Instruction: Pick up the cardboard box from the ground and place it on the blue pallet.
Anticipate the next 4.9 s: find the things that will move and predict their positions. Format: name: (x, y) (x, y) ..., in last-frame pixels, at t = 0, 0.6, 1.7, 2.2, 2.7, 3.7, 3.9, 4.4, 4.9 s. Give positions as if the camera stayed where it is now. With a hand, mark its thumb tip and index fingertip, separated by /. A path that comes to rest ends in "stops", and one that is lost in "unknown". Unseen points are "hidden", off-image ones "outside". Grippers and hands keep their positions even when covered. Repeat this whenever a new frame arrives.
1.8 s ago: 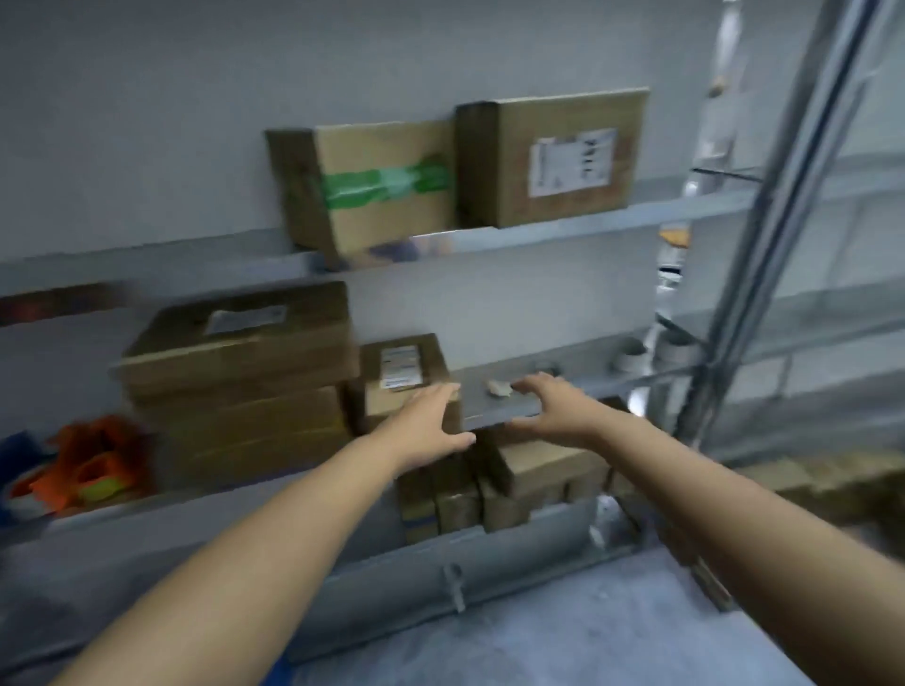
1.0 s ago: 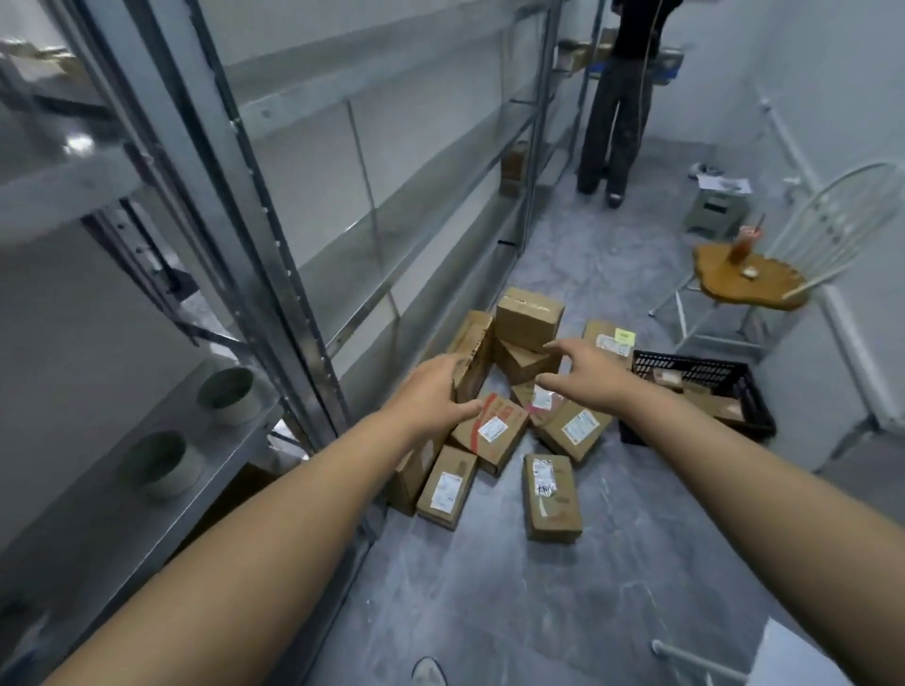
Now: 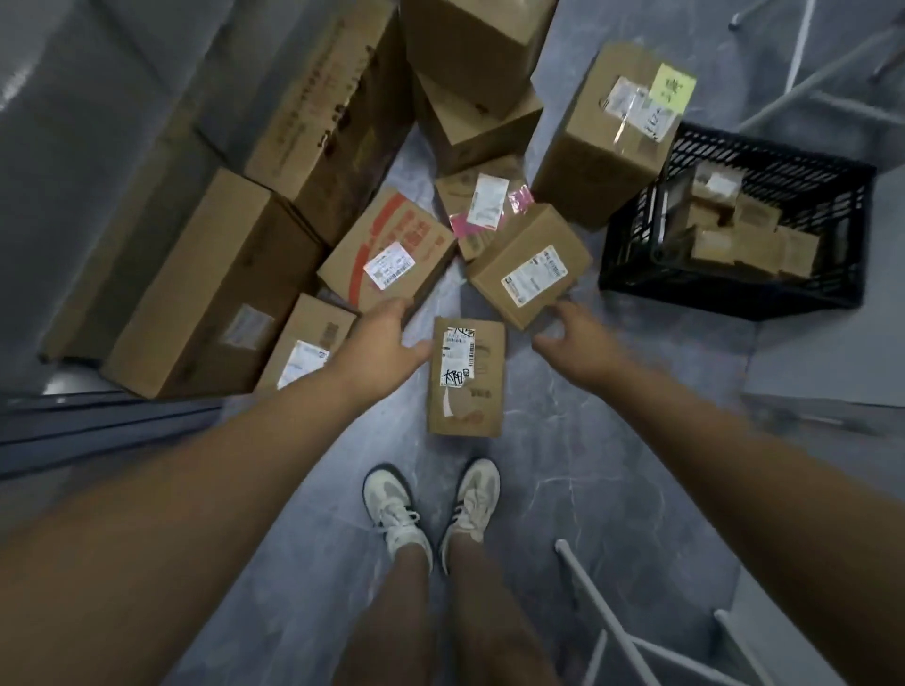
cardboard box with torn handwritten label: (467, 376) (465, 375) hidden hidden hidden hidden hidden outside outside
left hand: (427, 340)/(409, 308) (432, 385)/(443, 382) unknown
right hand: (534, 338)/(539, 312) (483, 391)/(490, 386) unknown

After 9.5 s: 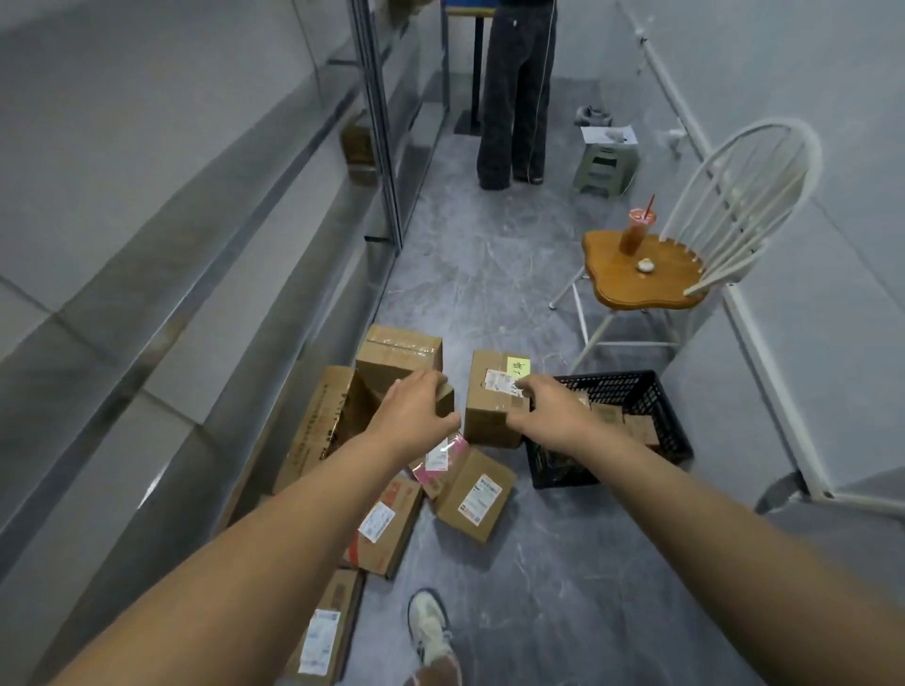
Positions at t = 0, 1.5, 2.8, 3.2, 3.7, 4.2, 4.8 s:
plain cardboard box with printed white label: (475, 494) (447, 435) (144, 559) hidden hidden hidden hidden
left hand: (463, 413)/(449, 375) (426, 452)/(421, 435) outside unknown
right hand: (506, 418)/(516, 382) (474, 442)/(473, 427) (218, 472)/(177, 459) unknown

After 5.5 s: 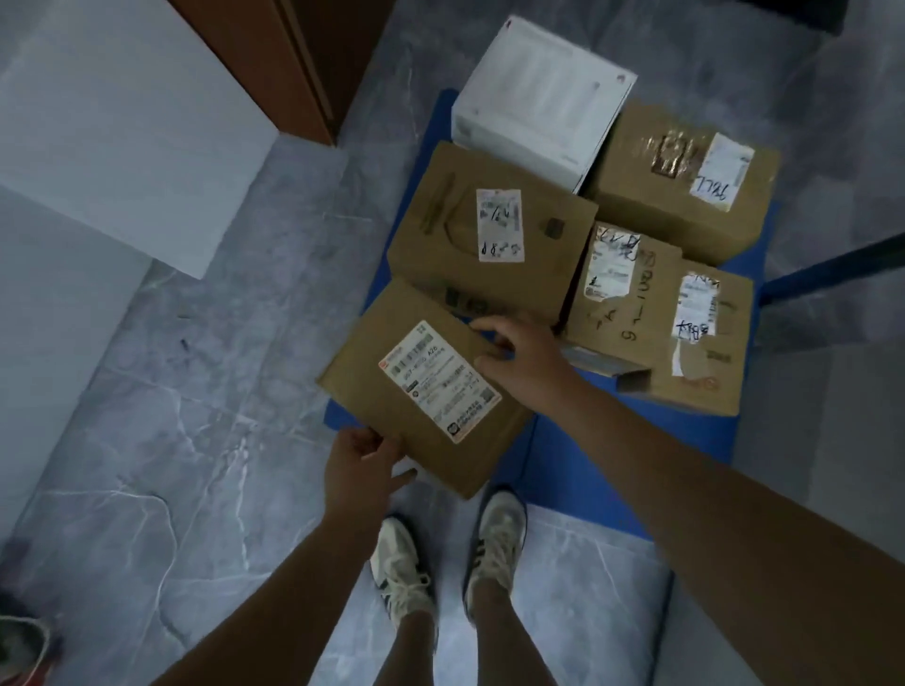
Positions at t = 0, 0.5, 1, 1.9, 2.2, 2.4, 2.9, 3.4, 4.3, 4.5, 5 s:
plain cardboard box with printed white label: (431, 386) (441, 354) (459, 355) stops
left hand: (396, 438)/(386, 440) (430, 402)/(429, 407) (505, 228)/(505, 245) unknown
right hand: (479, 355)/(472, 327) (476, 336)/(466, 298) (590, 286)/(569, 245) unknown

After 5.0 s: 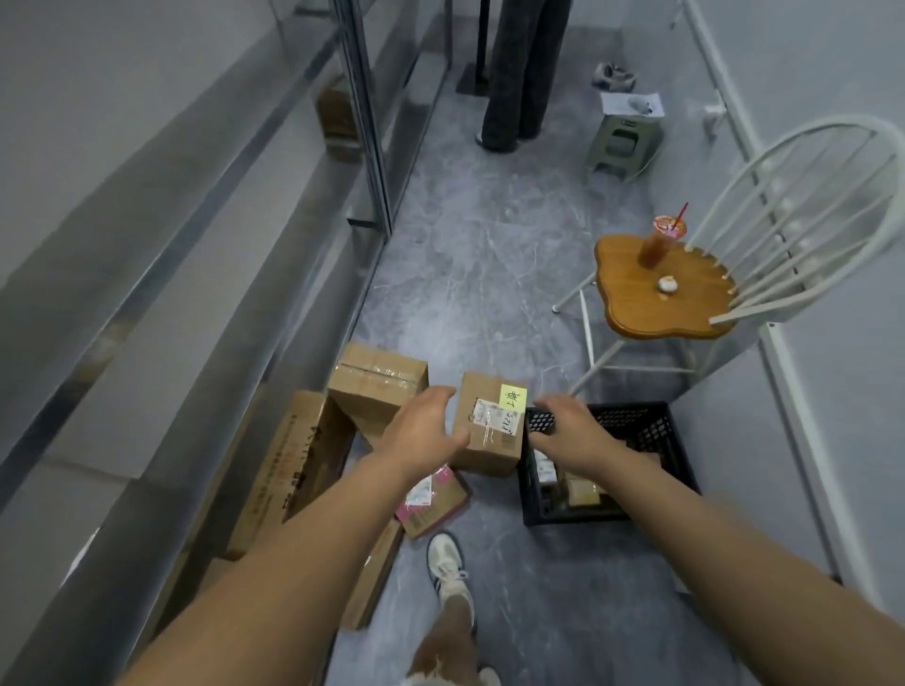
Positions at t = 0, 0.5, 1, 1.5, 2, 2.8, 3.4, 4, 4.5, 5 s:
cardboard box with yellow sticky note: (489, 421) (489, 421) (493, 413) (494, 346) (429, 273) outside hidden hidden hidden hidden
left hand: (471, 427)/(454, 384) (459, 369)/(452, 358) (465, 419)/(465, 413) (460, 366)/(458, 359) (408, 331)/(370, 321) outside unknown
right hand: (529, 434)/(536, 401) (520, 388)/(526, 378) (509, 429)/(517, 425) (519, 341)/(525, 336) (473, 259)/(470, 226) outside unknown

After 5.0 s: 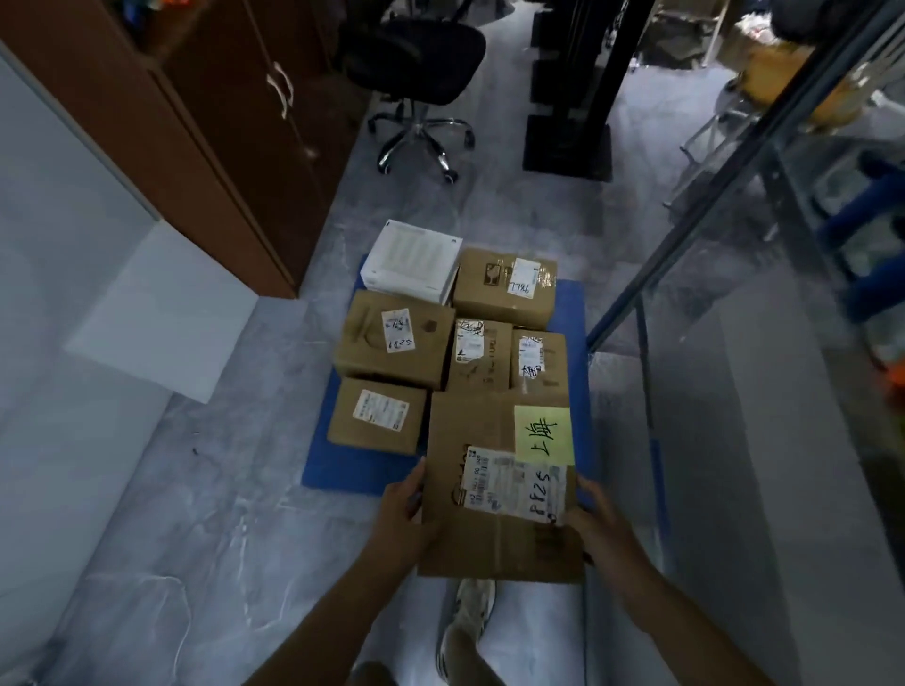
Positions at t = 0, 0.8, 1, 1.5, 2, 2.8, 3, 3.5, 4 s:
cardboard box with yellow sticky note: (501, 484) (461, 419) (463, 428) (465, 423) (465, 423) hidden hidden hidden hidden
left hand: (435, 519)/(423, 452) (425, 435)/(414, 403) (430, 439)/(419, 412) (479, 322)/(479, 289) (534, 99)/outside unknown
right hand: (556, 503)/(565, 474) (489, 437)/(499, 419) (488, 443)/(500, 422) (518, 282)/(515, 275) (609, 133)/(657, 67) unknown

